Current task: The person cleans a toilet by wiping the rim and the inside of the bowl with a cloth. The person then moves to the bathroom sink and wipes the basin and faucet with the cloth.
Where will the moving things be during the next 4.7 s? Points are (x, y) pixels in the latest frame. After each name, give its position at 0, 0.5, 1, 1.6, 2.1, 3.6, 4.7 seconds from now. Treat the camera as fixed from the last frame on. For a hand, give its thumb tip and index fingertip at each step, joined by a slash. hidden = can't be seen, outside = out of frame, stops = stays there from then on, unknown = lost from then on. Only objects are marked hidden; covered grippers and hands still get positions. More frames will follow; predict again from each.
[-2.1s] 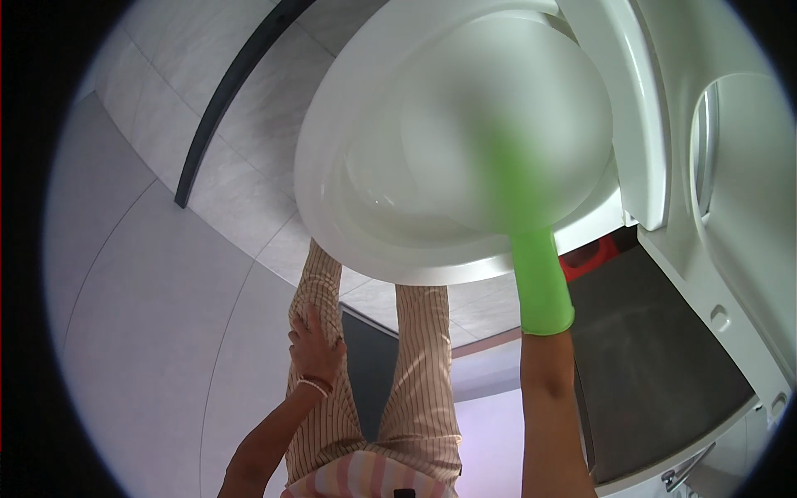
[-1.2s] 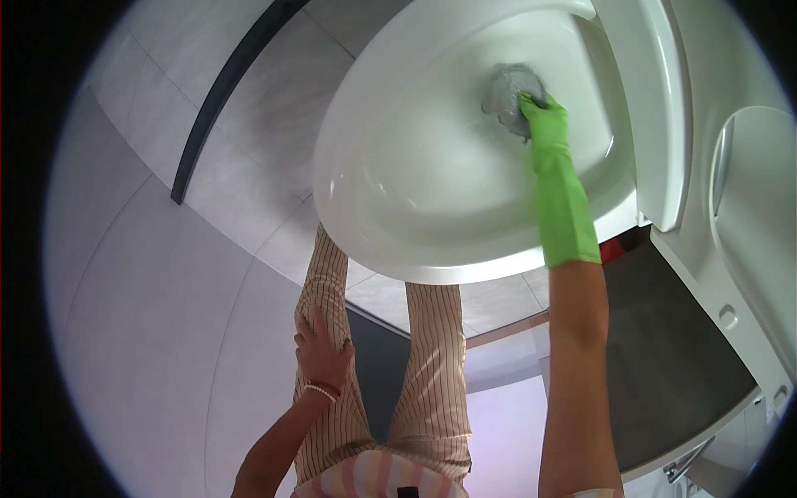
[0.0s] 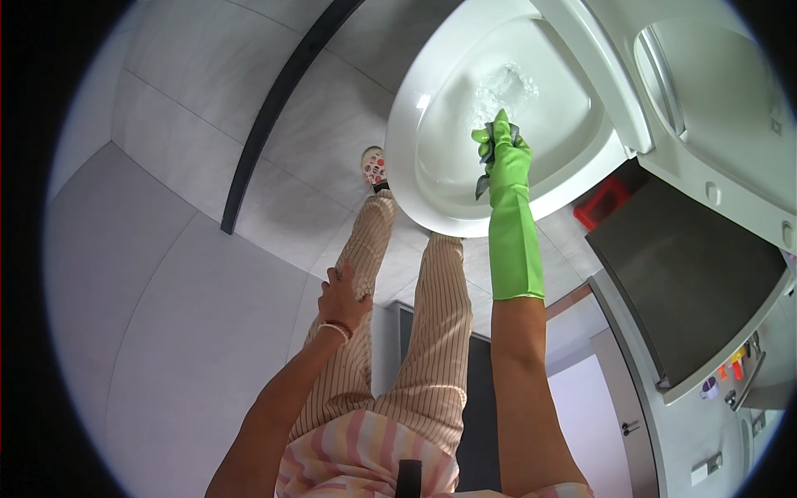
gray cleaning cloth: (491, 152) (498, 170) (396, 187) (437, 219) (480, 200) (400, 207) hidden
left hand: (367, 300)/(346, 262) (365, 307)/(344, 269) (363, 308)/(340, 268) (363, 308)/(342, 269) (362, 308)/(344, 267) (354, 312)/(343, 280) (358, 306)/(343, 274)
right hand: (499, 115)/(484, 130) (498, 136)/(490, 155) (409, 193)/(413, 176) (441, 234)/(434, 225) (474, 205)/(479, 203) (388, 206)/(386, 177) (385, 77)/(396, 49)

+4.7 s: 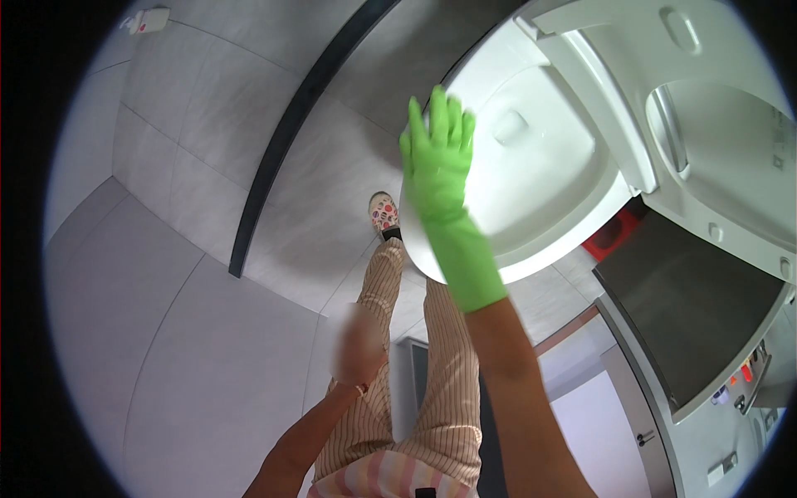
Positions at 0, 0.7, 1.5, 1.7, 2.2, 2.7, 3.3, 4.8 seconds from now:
gray cleaning cloth: hidden (451, 222) (503, 119) (500, 115) (536, 173) (464, 216) hidden (469, 231)
left hand: (380, 353)/(363, 323) (390, 353)/(364, 322) (402, 361)/(375, 332) (401, 364)/(374, 333) (402, 354)/(371, 326) (348, 343)/(318, 310) (281, 321)/(263, 280) outside
right hand: (405, 135)/(416, 105) (453, 221)/(452, 219) (492, 126)/(501, 116) (494, 120)/(496, 118) (551, 149)/(537, 150) (479, 207)/(487, 187) (445, 234)/(447, 233) (476, 188)/(466, 219)

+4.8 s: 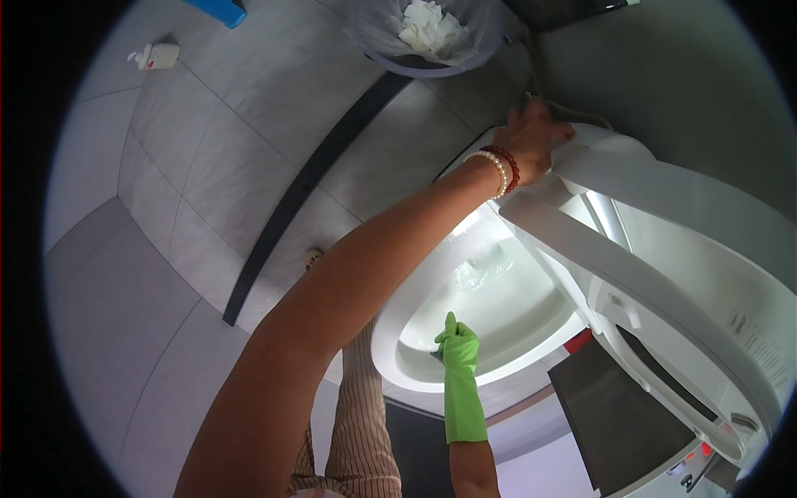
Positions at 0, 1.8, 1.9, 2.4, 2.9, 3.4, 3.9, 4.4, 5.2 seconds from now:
gray cleaning cloth: (441, 350) (565, 485) (569, 482) (584, 458) (501, 467) (494, 435) (479, 417) hidden hidden
left hand: (525, 158)/(570, 137) (207, 365)/(212, 351) (204, 364)/(209, 350) (196, 357)/(202, 343) (202, 362)/(207, 349) (275, 401)/(273, 382) (306, 402)/(303, 384) (314, 400)/(293, 374) (314, 402)/(292, 376)
right hand: (450, 315)/(440, 339) (627, 472)/(592, 481) (630, 469)/(599, 476) (623, 458)/(601, 452) (530, 466)/(524, 462) (514, 432)/(509, 422) (487, 413)/(491, 401) (530, 292)/(529, 293) (509, 305)/(513, 303)

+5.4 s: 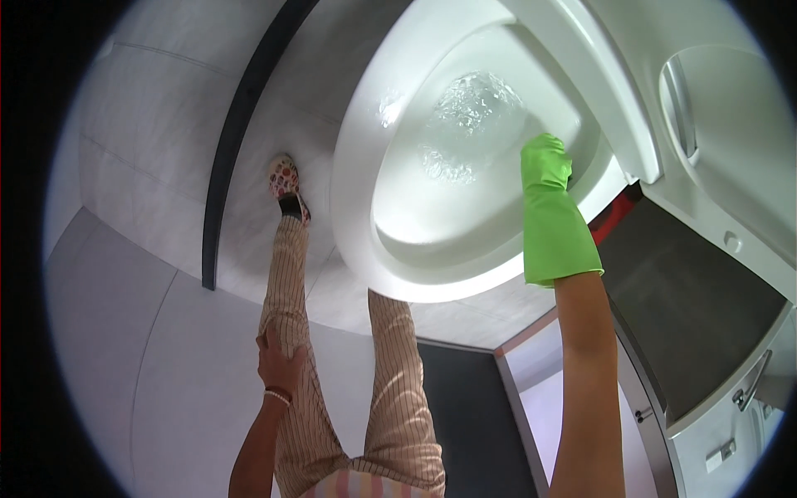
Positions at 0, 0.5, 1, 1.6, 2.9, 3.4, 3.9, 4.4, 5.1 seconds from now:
gray cleaning cloth: hidden hidden hidden hidden (429, 247) (430, 240) (434, 235) (433, 237) (457, 187)
left hand: (300, 349)/(268, 321) (298, 349)/(267, 322) (297, 346)/(266, 320) (296, 345)/(264, 318) (295, 344)/(262, 314) (289, 327)/(258, 304) (291, 324)/(256, 305) (293, 325)/(259, 308) (295, 330)/(261, 313)
right hand: (538, 159)/(543, 154) (528, 172)/(530, 167) (496, 195)/(500, 192) (510, 183)/(511, 174) (427, 248)/(427, 234) (413, 261)/(417, 245) (415, 255)/(421, 241) (417, 256)/(423, 244) (436, 199)/(437, 193)

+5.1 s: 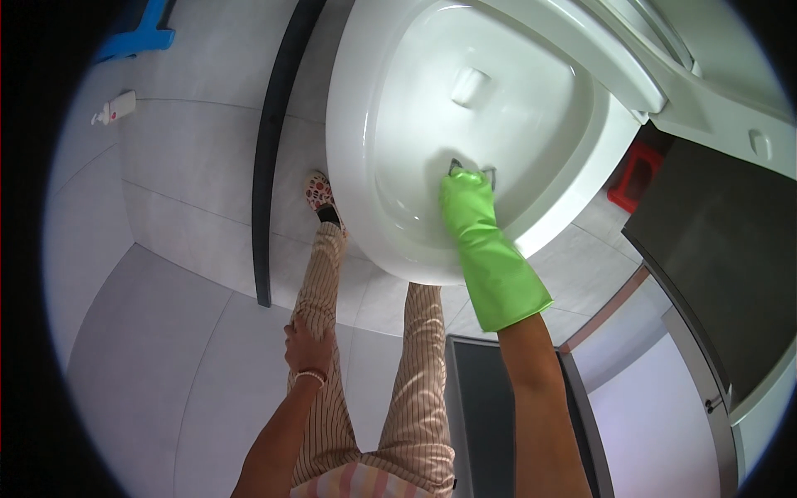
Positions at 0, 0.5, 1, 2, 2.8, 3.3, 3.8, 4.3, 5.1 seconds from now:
gray cleaning cloth: (468, 173) (485, 121) (453, 155) (465, 167) (396, 123) (437, 147) (446, 136) (510, 119) hidden
left hand: (328, 332)/(295, 317) (329, 336)/(299, 323) (322, 337)/(292, 321) (320, 336)/(290, 319) (309, 337)/(280, 317) (309, 334)/(279, 313) (312, 332)/(283, 313) (310, 334)/(282, 314) (312, 327)/(285, 307)
right hand: (449, 188)/(450, 182) (485, 129)/(481, 126) (448, 150)/(449, 151) (459, 173)/(458, 170) (392, 118)/(398, 110) (432, 150)/(432, 150) (439, 146)/(437, 146) (485, 147)/(484, 147) (462, 214)/(462, 202)

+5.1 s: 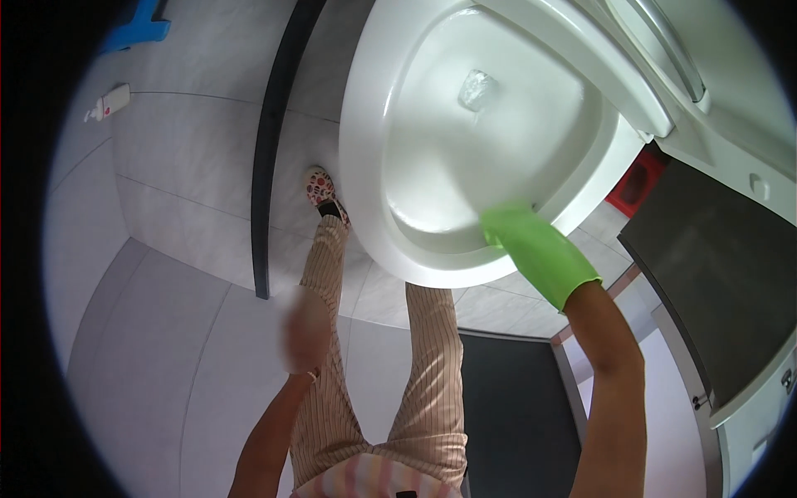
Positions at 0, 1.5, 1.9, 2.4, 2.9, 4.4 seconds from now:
gray cleaning cloth: hidden (471, 246) (474, 240) (491, 112) (472, 87) (600, 279)
left hand: (322, 325)/(293, 306) (323, 321)/(293, 304) (323, 322)/(293, 306) (324, 330)/(295, 315) (327, 336)/(297, 319) (271, 293)/(245, 270)
right hand: (470, 214)/(468, 202) (462, 275)/(461, 273) (474, 227)/(472, 229) (495, 98)/(498, 104) (467, 97)/(468, 86) (677, 172)/(641, 256)

